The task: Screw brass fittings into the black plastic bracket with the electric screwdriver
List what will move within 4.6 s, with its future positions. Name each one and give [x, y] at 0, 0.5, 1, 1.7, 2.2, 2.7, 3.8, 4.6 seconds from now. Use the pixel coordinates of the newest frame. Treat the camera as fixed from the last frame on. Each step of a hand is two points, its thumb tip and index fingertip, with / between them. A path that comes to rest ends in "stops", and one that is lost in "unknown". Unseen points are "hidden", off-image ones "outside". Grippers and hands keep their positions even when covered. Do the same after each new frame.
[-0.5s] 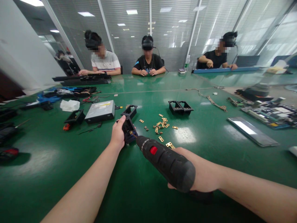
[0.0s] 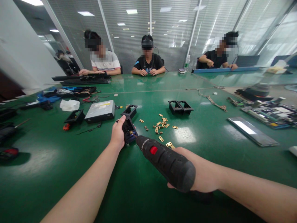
right hand: [166, 197]/[167, 176] [164, 200]/[164, 176] [167, 200]/[170, 177] [167, 198]/[166, 176] [166, 197]/[169, 176] [167, 197]/[170, 177] [167, 207]/[166, 177] [173, 209]/[167, 174]

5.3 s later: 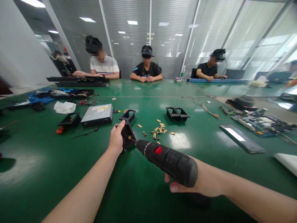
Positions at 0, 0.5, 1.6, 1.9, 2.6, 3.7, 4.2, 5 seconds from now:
black electric screwdriver: [169, 162] [176, 153] [171, 161] [168, 165] [167, 169] [169, 164] stops
right hand: [166, 203]/[171, 182] [174, 191]/[164, 167] [179, 203]/[174, 181] [176, 206]/[175, 183] outside/[167, 185] outside/[180, 196] outside/[180, 195] outside/[182, 197]

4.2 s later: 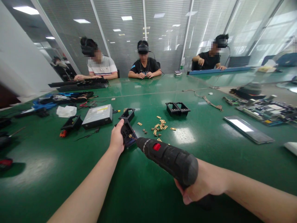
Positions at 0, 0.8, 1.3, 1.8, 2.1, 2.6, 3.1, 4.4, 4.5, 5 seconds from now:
right hand: [184, 221]/[181, 190] [184, 221]/[184, 193] [185, 222]/[177, 187] [184, 222]/[182, 192] [183, 221]/[181, 190] [187, 221]/[175, 187] [185, 222]/[183, 193] [186, 222]/[178, 189] [186, 222]/[178, 189] [186, 219]/[176, 186]

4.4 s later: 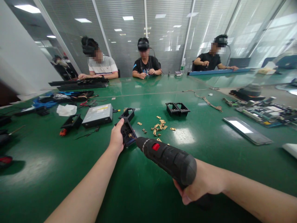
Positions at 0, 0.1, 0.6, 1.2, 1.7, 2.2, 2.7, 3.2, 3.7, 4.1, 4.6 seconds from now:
right hand: [184, 221]/[176, 188] [184, 221]/[176, 188] [184, 218]/[174, 186] [184, 219]/[174, 186] [185, 220]/[173, 185] [184, 221]/[175, 187] [185, 222]/[175, 186] [183, 220]/[178, 189] [184, 221]/[176, 186] [185, 220]/[173, 184] [187, 219]/[171, 183]

